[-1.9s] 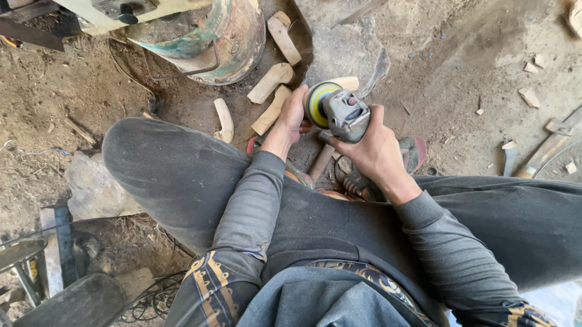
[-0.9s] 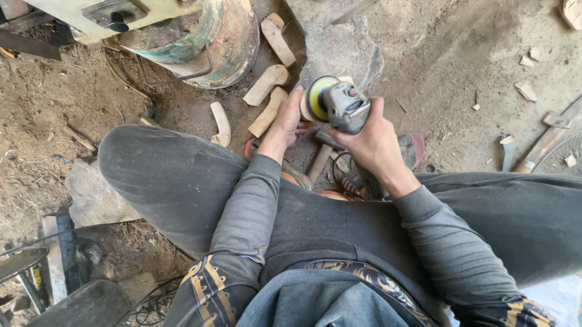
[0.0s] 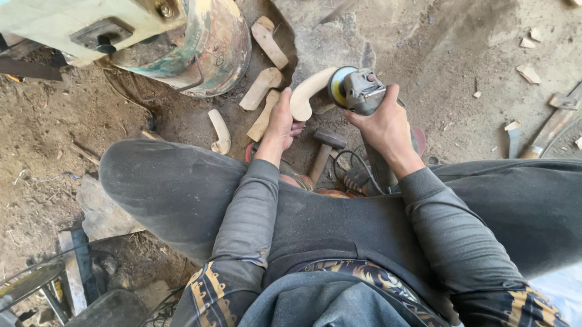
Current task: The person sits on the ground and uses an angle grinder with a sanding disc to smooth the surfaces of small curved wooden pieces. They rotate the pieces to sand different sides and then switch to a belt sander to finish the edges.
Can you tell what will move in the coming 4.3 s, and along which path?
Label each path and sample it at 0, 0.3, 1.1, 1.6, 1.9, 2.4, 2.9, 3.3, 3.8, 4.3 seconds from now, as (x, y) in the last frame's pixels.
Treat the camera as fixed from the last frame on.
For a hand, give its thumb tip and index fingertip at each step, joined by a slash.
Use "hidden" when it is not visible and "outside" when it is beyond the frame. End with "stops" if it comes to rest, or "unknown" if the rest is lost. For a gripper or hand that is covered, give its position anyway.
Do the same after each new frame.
angle grinder with yellow sanding disc: (363, 95) (370, 89) (350, 98) (377, 85) (369, 88) (338, 102) (382, 85) (374, 86) (332, 106) (373, 89)
smooth curved wooden handle: (309, 89) (310, 94) (305, 102) (312, 95) (310, 96) (301, 110) (312, 95) (312, 97) (301, 116) (312, 96)
right hand: (347, 114)/(384, 94) (351, 108)/(392, 91) (337, 121)/(374, 98) (358, 104)/(399, 86) (350, 107)/(391, 90) (329, 128)/(363, 96) (361, 103)/(402, 87) (354, 104)/(394, 84) (322, 135)/(358, 96) (354, 107)/(396, 88)

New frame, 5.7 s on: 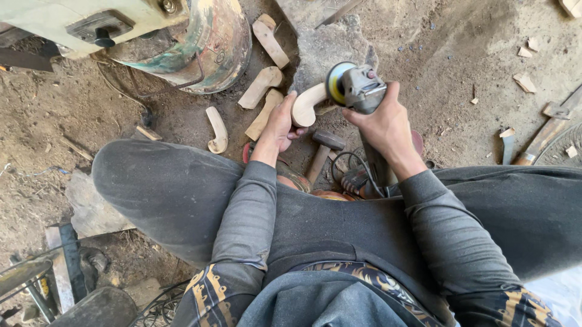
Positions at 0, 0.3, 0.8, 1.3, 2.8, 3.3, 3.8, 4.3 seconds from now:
angle grinder with yellow sanding disc: (362, 92) (338, 107) (334, 109) (337, 109) (376, 88) (383, 84) (378, 86) (371, 88)
smooth curved wooden handle: (308, 100) (300, 111) (297, 112) (298, 108) (313, 92) (316, 92) (317, 95) (315, 98)
left hand: (293, 93)/(307, 107) (293, 93)/(306, 105) (292, 91)/(304, 105) (292, 92)/(303, 107) (292, 89)/(306, 105) (295, 89)/(305, 98) (318, 116)/(310, 108) (319, 116)/(311, 107)
right hand: (345, 112)/(383, 91) (324, 130)/(361, 98) (322, 136)/(361, 102) (324, 136)/(361, 101) (356, 106)/(397, 87) (362, 101)/(402, 82) (358, 103)/(397, 86) (353, 107)/(392, 84)

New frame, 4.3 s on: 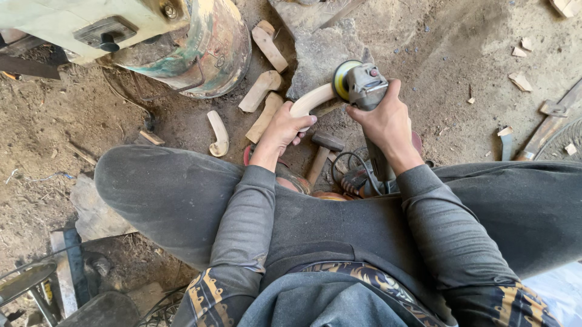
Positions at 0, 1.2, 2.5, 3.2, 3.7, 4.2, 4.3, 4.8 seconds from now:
angle grinder with yellow sanding disc: (366, 90) (359, 93) (330, 103) (367, 89) (348, 96) (340, 101) (331, 101) (394, 90)
smooth curved wooden handle: (311, 100) (308, 99) (297, 105) (311, 95) (303, 102) (300, 105) (296, 105) (316, 94)
left hand: (315, 118)/(308, 110) (314, 117)/(306, 109) (308, 122)/(295, 103) (310, 121)/(296, 99) (310, 121)/(297, 101) (309, 113)/(291, 95) (307, 120)/(294, 99) (307, 118)/(299, 95)
right hand: (348, 109)/(387, 86) (344, 114)/(379, 91) (322, 132)/(355, 95) (348, 109)/(388, 90) (334, 120)/(372, 85) (330, 127)/(369, 86) (322, 130)/(360, 86) (370, 96)/(415, 78)

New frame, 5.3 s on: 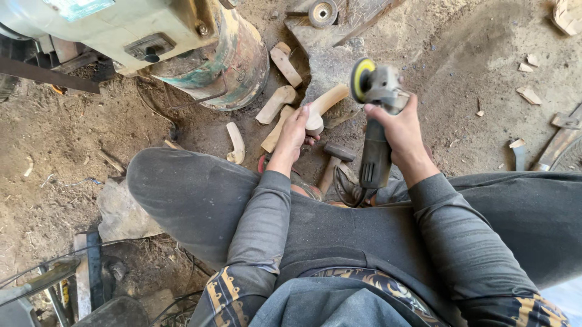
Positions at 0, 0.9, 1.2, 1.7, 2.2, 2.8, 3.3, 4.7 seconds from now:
angle grinder with yellow sanding disc: (381, 102) (359, 107) (384, 99) (375, 105) (389, 102) (352, 107) (376, 99) (390, 103)
smooth curved wooden handle: (324, 104) (319, 109) (328, 105) (325, 105) (325, 104) (317, 113) (329, 103) (321, 108)
left hand: (306, 107)/(315, 105) (307, 102)/(313, 104) (308, 105)/(313, 106) (310, 107)/(314, 106) (320, 114)/(313, 103) (323, 128)/(312, 100) (325, 128)/(311, 98) (298, 107)/(319, 117)
right hand: (369, 109)/(393, 95) (347, 131)/(379, 98) (366, 118)/(405, 93) (357, 124)/(393, 102) (369, 113)/(410, 95) (342, 133)/(374, 98) (362, 120)/(399, 91) (393, 97)/(372, 103)

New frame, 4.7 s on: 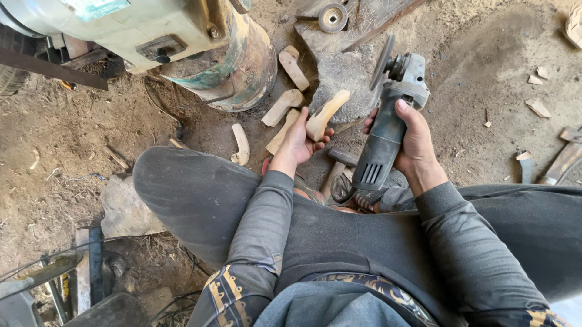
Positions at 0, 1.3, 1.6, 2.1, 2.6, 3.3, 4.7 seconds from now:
angle grinder with yellow sanding disc: (397, 109) (400, 111) (397, 112) (388, 108) (357, 123) (355, 122) (371, 118)
smooth curved wooden handle: (326, 113) (304, 101) (305, 104) (300, 99) (302, 106) stops
left hand: (304, 111)/(324, 121) (285, 86)/(316, 87) (285, 88)/(318, 86) (308, 109)/(298, 93) (303, 108)/(300, 100) (308, 107)/(304, 101) (312, 109)/(307, 100)
right hand: (401, 103)/(379, 108) (413, 98)/(389, 96) (411, 102)/(386, 99) (379, 116)/(396, 101) (341, 137)/(368, 122) (339, 137)/(372, 120) (355, 127)/(384, 116)

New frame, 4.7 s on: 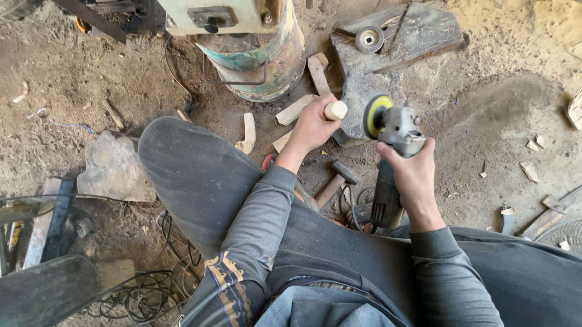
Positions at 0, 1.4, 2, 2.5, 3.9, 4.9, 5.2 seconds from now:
angle grinder with yellow sanding disc: (397, 140) (383, 140) (403, 140) (416, 150) (388, 138) (377, 139) (402, 133)
smooth curved wooden handle: (334, 111) (338, 115) (331, 116) (329, 110) (340, 127) (335, 128) (349, 125)
left hand: (340, 117)/(338, 107) (332, 123)/(337, 108) (341, 116)/(332, 98) (313, 84)/(334, 78) (335, 117)/(337, 122) stops
right hand: (382, 145)/(409, 141) (363, 153)/(399, 144) (390, 144)/(416, 138) (416, 135)/(415, 133) (369, 151)/(405, 142) (361, 159)/(399, 147) (383, 146)/(421, 139)

